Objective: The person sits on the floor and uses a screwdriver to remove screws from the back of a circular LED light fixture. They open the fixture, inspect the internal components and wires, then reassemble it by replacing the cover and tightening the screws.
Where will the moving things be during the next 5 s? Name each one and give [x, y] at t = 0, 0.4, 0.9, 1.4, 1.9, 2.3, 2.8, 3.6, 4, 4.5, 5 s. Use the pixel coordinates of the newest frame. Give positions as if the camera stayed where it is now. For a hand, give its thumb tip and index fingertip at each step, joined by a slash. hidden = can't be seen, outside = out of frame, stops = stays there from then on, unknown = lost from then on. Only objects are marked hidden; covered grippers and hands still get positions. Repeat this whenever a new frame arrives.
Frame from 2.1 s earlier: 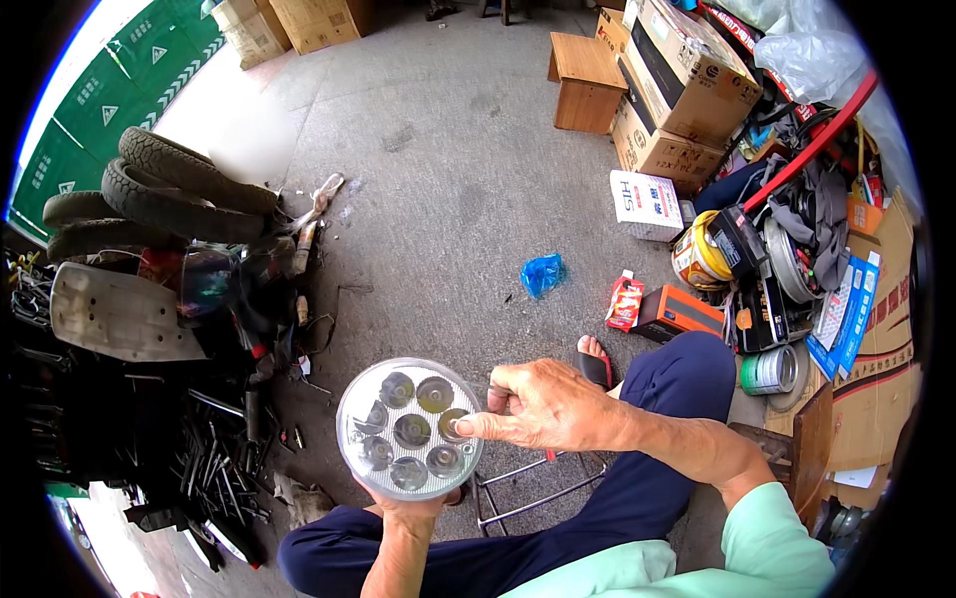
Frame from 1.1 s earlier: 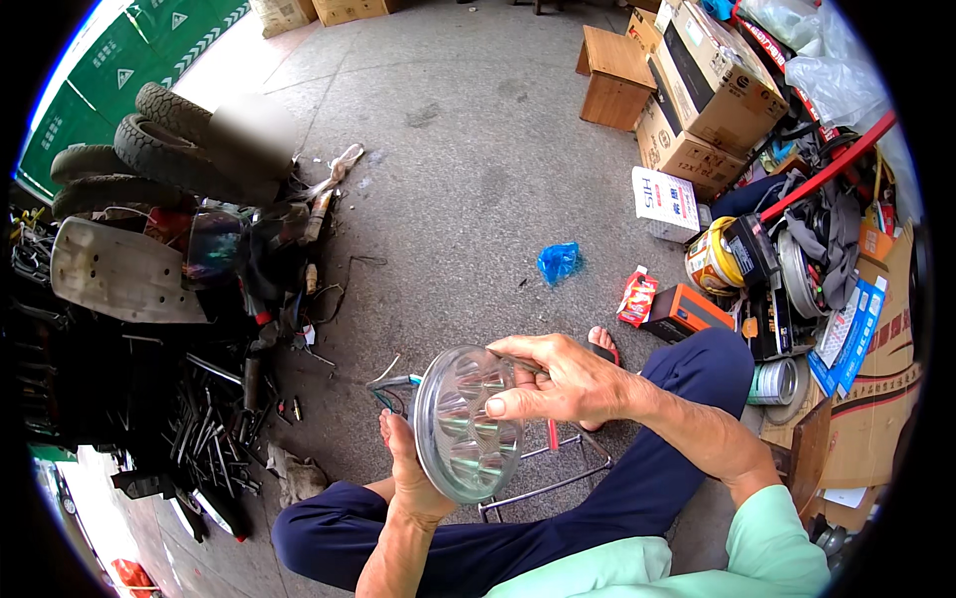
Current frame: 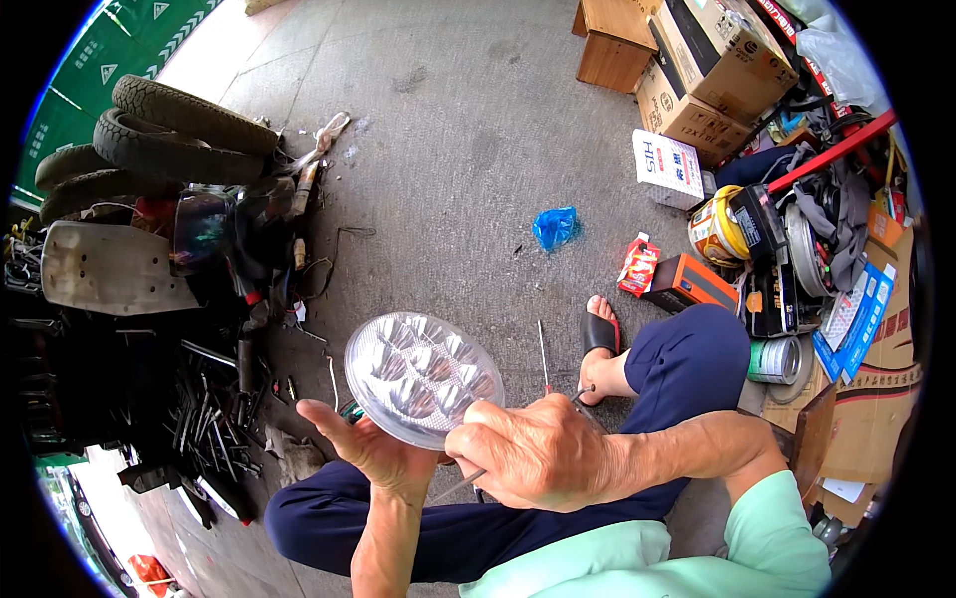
round LED lamp with wires: [424, 380] [425, 385] [411, 379] [417, 370] [407, 369] [400, 368] [395, 379] [436, 385] [468, 397] [541, 425] [539, 424]
long metal hex key: [526, 437] [499, 469] [505, 456] [511, 461] [511, 455] hidden hidden hidden hidden hidden hidden
left hand: [294, 412]/[389, 353] [316, 388]/[385, 349] [311, 383]/[373, 339] [306, 379]/[369, 334] [304, 374]/[370, 330] [307, 373]/[372, 331] [318, 373]/[367, 347] [367, 361]/[415, 353] [411, 352]/[456, 343] [481, 371]/[558, 373] [498, 370]/[563, 389]
right hand: [473, 457]/[463, 440] [469, 471]/[456, 460] [467, 464]/[460, 449] [474, 481]/[437, 461] [461, 475]/[445, 444] [478, 442]/[420, 418] [486, 438]/[432, 411] [470, 431]/[444, 403] [475, 350]/[465, 325] [547, 343]/[539, 338] [546, 348]/[535, 348]

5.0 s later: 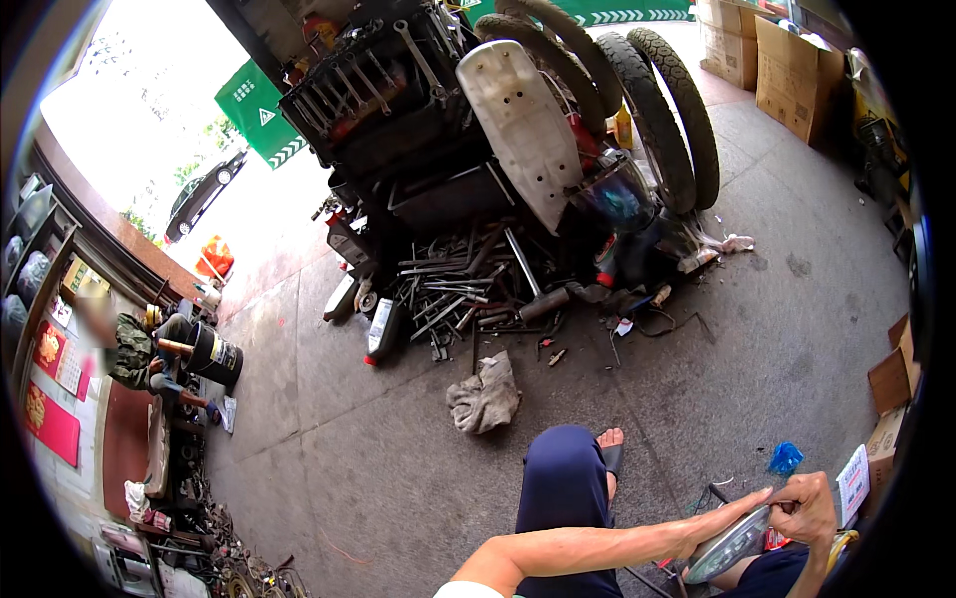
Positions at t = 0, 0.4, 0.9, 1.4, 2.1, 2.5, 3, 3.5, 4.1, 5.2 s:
round LED lamp with wires: [729, 546] [712, 559] [710, 557] [715, 548] [715, 545] [717, 544] [713, 545] [711, 538] [725, 514] [733, 510]
left hand: [765, 496]/[756, 538] [756, 511]/[741, 551] [754, 512]/[739, 548] [749, 506]/[740, 532] [750, 515]/[744, 528] [757, 504]/[748, 520] [754, 500]/[743, 511] [755, 494]/[742, 507] [744, 459]/[749, 493] [735, 454]/[749, 465]
right hand: [776, 509]/[773, 504] [758, 534]/[757, 528] [759, 531]/[762, 528] [762, 517]/[765, 517] [763, 517]/[766, 516] [766, 512]/[769, 509] [783, 491]/[786, 496] [769, 504]/[785, 479] [784, 497]/[781, 501] [788, 494]/[812, 455]

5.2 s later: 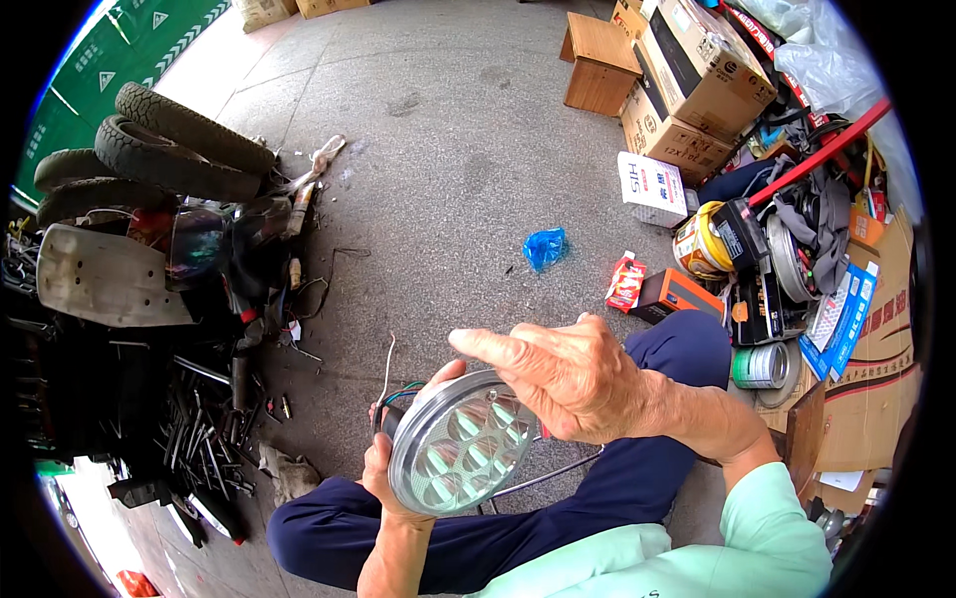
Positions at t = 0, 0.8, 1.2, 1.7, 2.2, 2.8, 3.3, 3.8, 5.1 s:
round LED lamp with wires: [462, 444] [411, 404] [404, 404] [407, 404] [408, 404] [409, 409] [458, 414] [505, 433] [492, 393]
long metal hex key: hidden [546, 421] [558, 423] [560, 419] [562, 416] [547, 402] hidden hidden [541, 333]
left hand: [364, 432]/[442, 372] [330, 409]/[387, 369] [320, 412]/[383, 370] [325, 411]/[391, 371] [328, 411]/[390, 370] [330, 410]/[390, 372] [382, 402]/[445, 377] [444, 398]/[506, 394] [417, 374]/[461, 360]
right hand: [503, 377]/[469, 326] [502, 442]/[447, 417] [503, 450]/[450, 417] [499, 444]/[457, 405] [501, 429]/[455, 398] [500, 421]/[448, 399] [497, 388]/[466, 362] [502, 341]/[483, 326] [550, 345]/[542, 340]

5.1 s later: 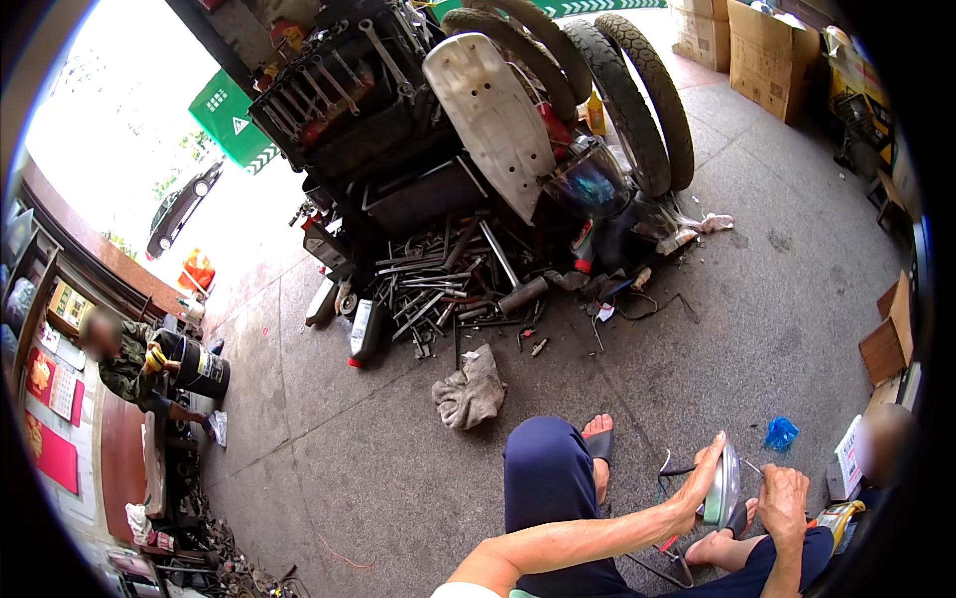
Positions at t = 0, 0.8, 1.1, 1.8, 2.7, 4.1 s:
round LED lamp with wires: [723, 484] [718, 486] [713, 459] [716, 459] [711, 517] [664, 522]
long metal hex key: [769, 477] [766, 486] [769, 461] [806, 477] [754, 481] [713, 512]
left hand: [717, 431]/[717, 449] [715, 434]/[717, 453] [693, 409]/[724, 430] [683, 406]/[724, 412] [724, 475]/[727, 489] [659, 485]/[670, 504]
right hand: [766, 488]/[765, 481] [760, 493]/[763, 489] [769, 475]/[771, 459] [799, 462]/[798, 456] [748, 483]/[742, 474] [720, 497]/[728, 508]

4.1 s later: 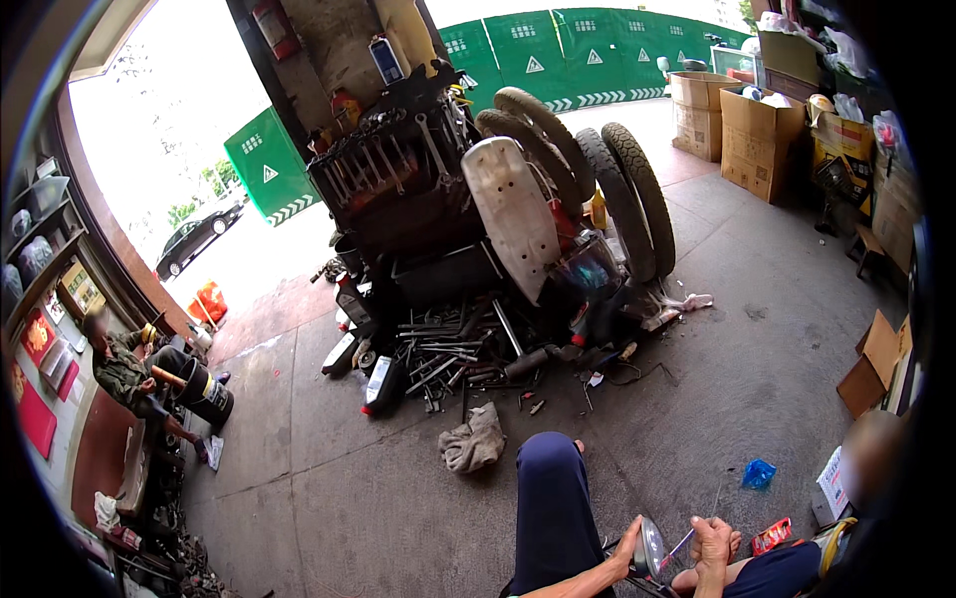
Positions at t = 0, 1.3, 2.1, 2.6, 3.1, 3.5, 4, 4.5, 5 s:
round LED lamp with wires: [647, 547] [650, 540] [685, 531] [686, 538] [659, 569] [647, 570] [648, 555] [641, 557] [646, 578]
long metal hex key: [692, 532] hidden hidden hidden hidden [693, 560] [699, 570] [704, 580] [710, 589]
left hand: [641, 515]/[651, 531] [616, 504]/[653, 517] [684, 542]/[657, 500] [667, 570]/[669, 505] [657, 503]/[672, 514] [621, 525]/[659, 547] [627, 515]/[659, 534] [628, 514]/[665, 533] [648, 545]/[665, 556]
right hand: [697, 517]/[706, 528] [697, 549]/[684, 565] [682, 556]/[694, 544] [705, 559]/[693, 556] [693, 573]/[679, 569] [685, 564]/[672, 557] [703, 576]/[710, 545] [675, 573]/[681, 548] [683, 582]/[682, 563]

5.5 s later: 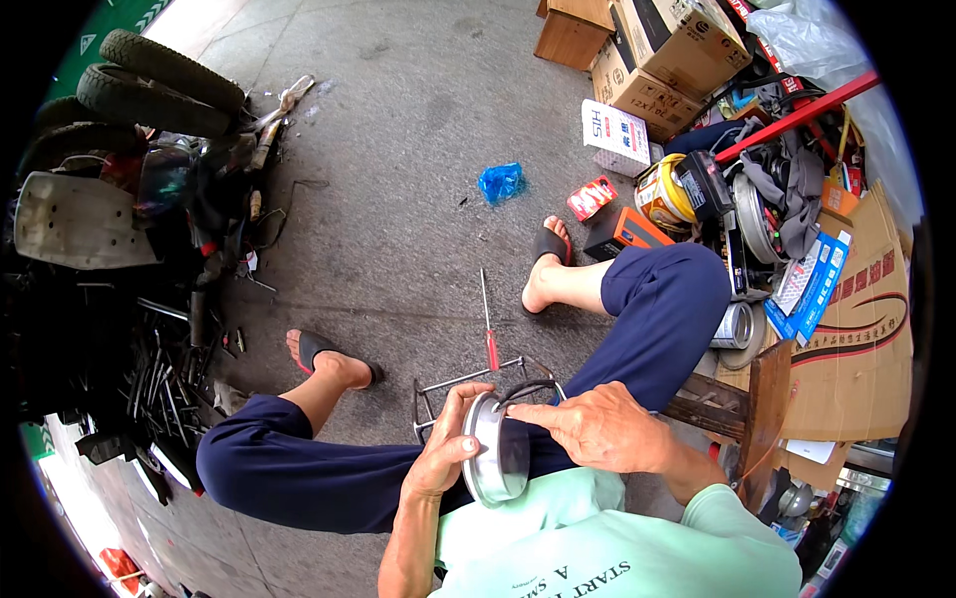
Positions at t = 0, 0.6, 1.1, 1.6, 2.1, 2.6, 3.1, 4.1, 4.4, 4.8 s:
round LED lamp with wires: [496, 448] [492, 468] [484, 467] [489, 472] [483, 471] [480, 470] [493, 459] [475, 448] [422, 425] [415, 421]
long metal hex key: [575, 406] [583, 424] [565, 422] [559, 423] [546, 423] [541, 425] [557, 426] [556, 399] [574, 417] [523, 455]
left hand: [477, 446]/[488, 388] [503, 436]/[491, 406] [491, 410]/[488, 419] [495, 414]/[492, 412] [497, 416]/[488, 413] [484, 393]/[476, 409] [469, 466]/[483, 392] [428, 449]/[459, 384] [339, 413]/[422, 352] [328, 418]/[414, 349]
right hand: [556, 429]/[521, 412] [544, 443]/[514, 414] [528, 436]/[528, 425] [521, 439]/[523, 430] [532, 433]/[557, 429] [522, 434]/[545, 433] [553, 428]/[562, 426] [558, 399]/[582, 396] [578, 421]/[594, 416] [530, 458]/[547, 447]

